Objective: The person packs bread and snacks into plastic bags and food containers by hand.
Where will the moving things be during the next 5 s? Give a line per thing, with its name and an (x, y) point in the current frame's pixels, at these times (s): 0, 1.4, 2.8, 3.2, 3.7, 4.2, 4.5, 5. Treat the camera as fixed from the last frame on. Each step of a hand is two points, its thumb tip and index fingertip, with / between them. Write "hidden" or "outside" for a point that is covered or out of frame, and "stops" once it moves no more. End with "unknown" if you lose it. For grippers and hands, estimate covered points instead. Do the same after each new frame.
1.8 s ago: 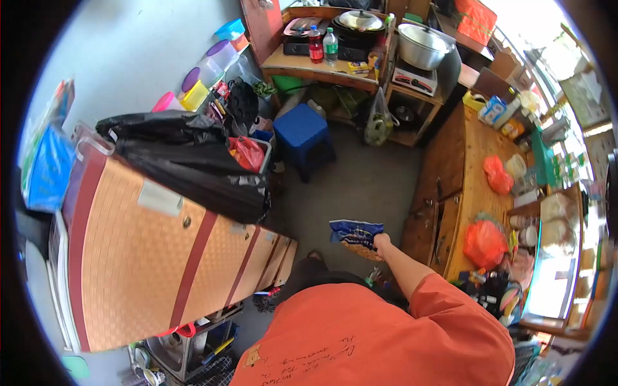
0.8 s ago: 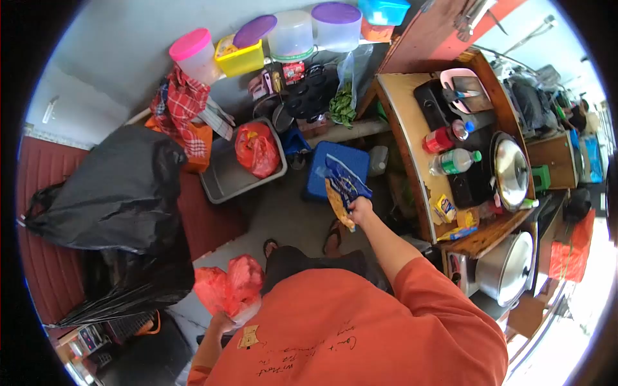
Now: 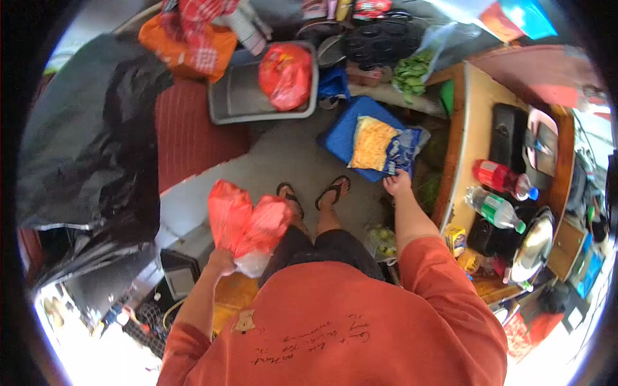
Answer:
blue packet of fries: (386, 148) (392, 135) stops
bunch of red plastic bags: (246, 220) (260, 197) (206, 76) (228, 81) (222, 89) (221, 81) (226, 89) (222, 91)
white printed plastic bag: (252, 262) (308, 238) (257, 87) (261, 80) (265, 77) (273, 81) (271, 83) (266, 76)
clear plastic bag with food: hidden (337, 204) (278, 50) (286, 41) (262, 38) (271, 41) (267, 43) (260, 37)
left hand: (233, 266)/(228, 264) (278, 248)/(280, 237) (217, 76)/(225, 75) (212, 61)/(224, 58) (208, 63)/(212, 64) (212, 41)/(218, 40) (216, 54)/(217, 54) (208, 70)/(212, 72)
right hand: (397, 167)/(391, 169) (294, 224)/(286, 210) (240, 77)/(246, 72) (259, 46)/(257, 44) (271, 39)/(275, 37) (278, 44)/(284, 44) (276, 46)/(281, 44) (269, 41)/(274, 41)

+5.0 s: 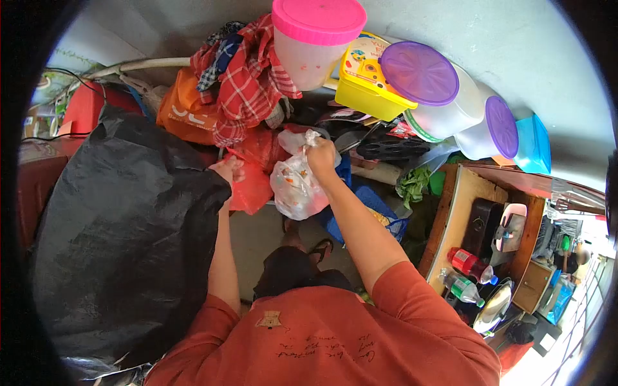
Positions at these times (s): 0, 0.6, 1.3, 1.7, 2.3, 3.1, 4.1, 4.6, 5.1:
bunch of red plastic bags: (247, 185) (242, 175) (239, 175) (243, 173) stops
white printed plastic bag: (298, 188) (300, 186) (298, 184) (301, 186) (298, 185) (304, 184) (297, 167) (298, 169) (315, 168)
clear plastic bag with food: (295, 141) (295, 141) (294, 138) (298, 139) (297, 138) (298, 138) (328, 136) (363, 178) (421, 246)
left hand: (234, 160)/(238, 163) (222, 161)/(231, 158) (233, 191)/(228, 192) (231, 172)/(232, 176) (230, 179)/(223, 176) (286, 170)/(275, 151) (258, 165)/(274, 169) (291, 169)/(284, 161) (361, 226)/(357, 186)
right hand: (304, 149)/(308, 148) (310, 146)/(305, 147) (307, 143)/(302, 145) (313, 144)/(307, 148) (312, 147)/(307, 148) (313, 146)/(309, 149) (349, 141)/(348, 139) (385, 184)/(385, 186) (439, 245)/(442, 249)

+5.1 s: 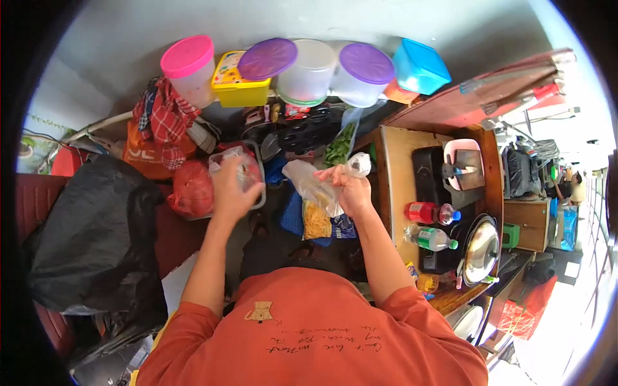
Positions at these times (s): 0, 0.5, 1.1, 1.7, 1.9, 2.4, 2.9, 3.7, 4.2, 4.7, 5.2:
blue packet of fries: (326, 221) (326, 221) (326, 221) (326, 221) (326, 221) (326, 221) (326, 221) (326, 221) (327, 218) (319, 210) (296, 229)
clear plastic bag with food: (314, 186) (367, 209) (325, 200) (281, 186) (270, 184) (263, 177) (268, 167) (274, 166) (272, 165) (276, 156) (276, 156)
left hand: (261, 188)/(245, 157) (361, 221)/(362, 217) (310, 202)/(314, 205) (239, 197)/(247, 197) (240, 215)/(244, 214) (228, 210)/(232, 221) (248, 198)/(252, 206) (261, 206)/(260, 212) (253, 206)/(252, 210) (274, 223)/(269, 219) (289, 241)/(280, 231)
right hand: (335, 182)/(337, 183) (403, 205)/(398, 203) (377, 200)/(375, 195) (308, 159)/(313, 154) (294, 148)/(307, 158) (272, 134)/(274, 138) (283, 118)/(290, 127) (277, 126)/(277, 130) (340, 227)/(364, 230) (332, 220)/(337, 218) (306, 224)/(300, 219)

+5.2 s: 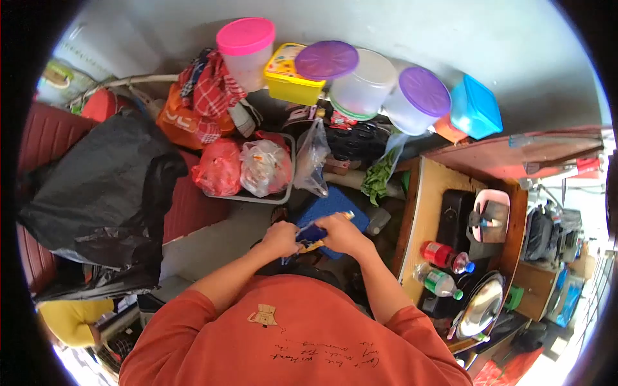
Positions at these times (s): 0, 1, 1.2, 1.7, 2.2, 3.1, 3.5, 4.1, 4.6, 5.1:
blue packet of fries: (311, 236) (236, 158) (233, 153) (238, 150) (230, 146) hidden hidden hidden hidden hidden
left hand: (301, 248)/(294, 235) (227, 167)/(222, 165) (223, 160)/(219, 160) (236, 160)/(232, 157) (254, 183)/(245, 167) (309, 287)/(315, 283) (308, 349)/(312, 347) (317, 345)/(321, 343) (277, 366)/(282, 364) (286, 339)/(292, 333)
right hand: (323, 236)/(318, 230) (304, 244)/(310, 231) (318, 235)/(326, 223) (323, 246)/(331, 236) (350, 265)/(359, 258) (257, 352)/(256, 350) (225, 373)/(224, 368) (211, 310)/(210, 300) (190, 376)/(191, 373) outside

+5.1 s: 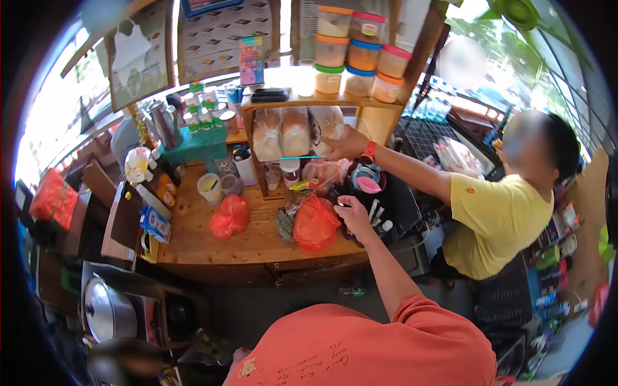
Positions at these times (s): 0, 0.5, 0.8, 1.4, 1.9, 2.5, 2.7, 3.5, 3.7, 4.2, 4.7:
large red plastic bag: (315, 223) (315, 223) (315, 223) (315, 223) (315, 223) (320, 224) (317, 223) (305, 224) (306, 228) (306, 235) (306, 228)
clear container of mango pieces: hidden hidden hidden hidden hidden hidden hidden hidden (303, 219) (302, 226) (274, 216)
left hand: (253, 349)/(250, 350) (264, 345)/(260, 346) (242, 340)/(239, 341) (250, 243)/(249, 239) (267, 269)/(269, 263) (321, 218)/(316, 216) (309, 221)/(310, 220) (304, 226)/(305, 222) (282, 224)/(283, 218) (287, 230)/(281, 230) (263, 206)/(260, 211)
right hand: (335, 208)/(340, 200) (317, 153)/(329, 142) (319, 141)/(333, 131) (329, 264)/(332, 262) (323, 323)/(322, 332) (362, 303)/(370, 307) (342, 241)/(346, 240) (336, 193)/(334, 199) (334, 196)/(332, 199) (335, 241)/(340, 239) (275, 236)/(277, 245)

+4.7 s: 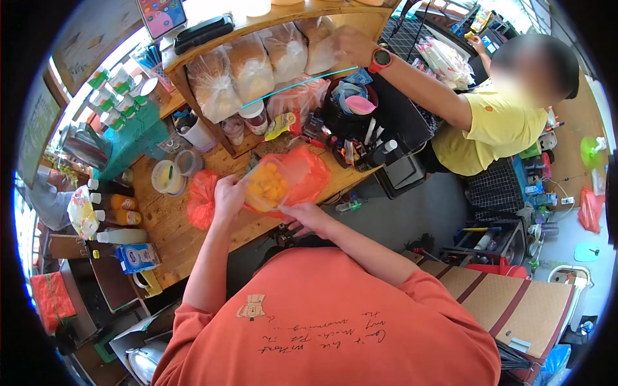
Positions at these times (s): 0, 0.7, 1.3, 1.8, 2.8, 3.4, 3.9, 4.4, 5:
large red plastic bag: (302, 178) (290, 180) (301, 184) (301, 184) (317, 180) stops
clear container of mango pieces: (266, 185) (355, 172) (482, 143) (495, 125) (495, 108) (492, 118) (490, 124) (485, 136) (492, 138)
left hand: (246, 180)/(245, 187) (243, 195)/(249, 201) (267, 189)/(269, 197) (268, 199)/(270, 203) (256, 201)/(269, 201) (270, 182)/(284, 183) (274, 191)/(282, 192) (290, 196)/(297, 202) (308, 191)/(309, 198)
right hand: (279, 211)/(282, 216) (363, 206)/(352, 193) (484, 161)/(474, 156) (500, 137)/(490, 134) (505, 114)/(492, 112) (499, 122)/(488, 118) (496, 128)/(486, 124) (494, 145)/(481, 141) (510, 162)/(492, 152)

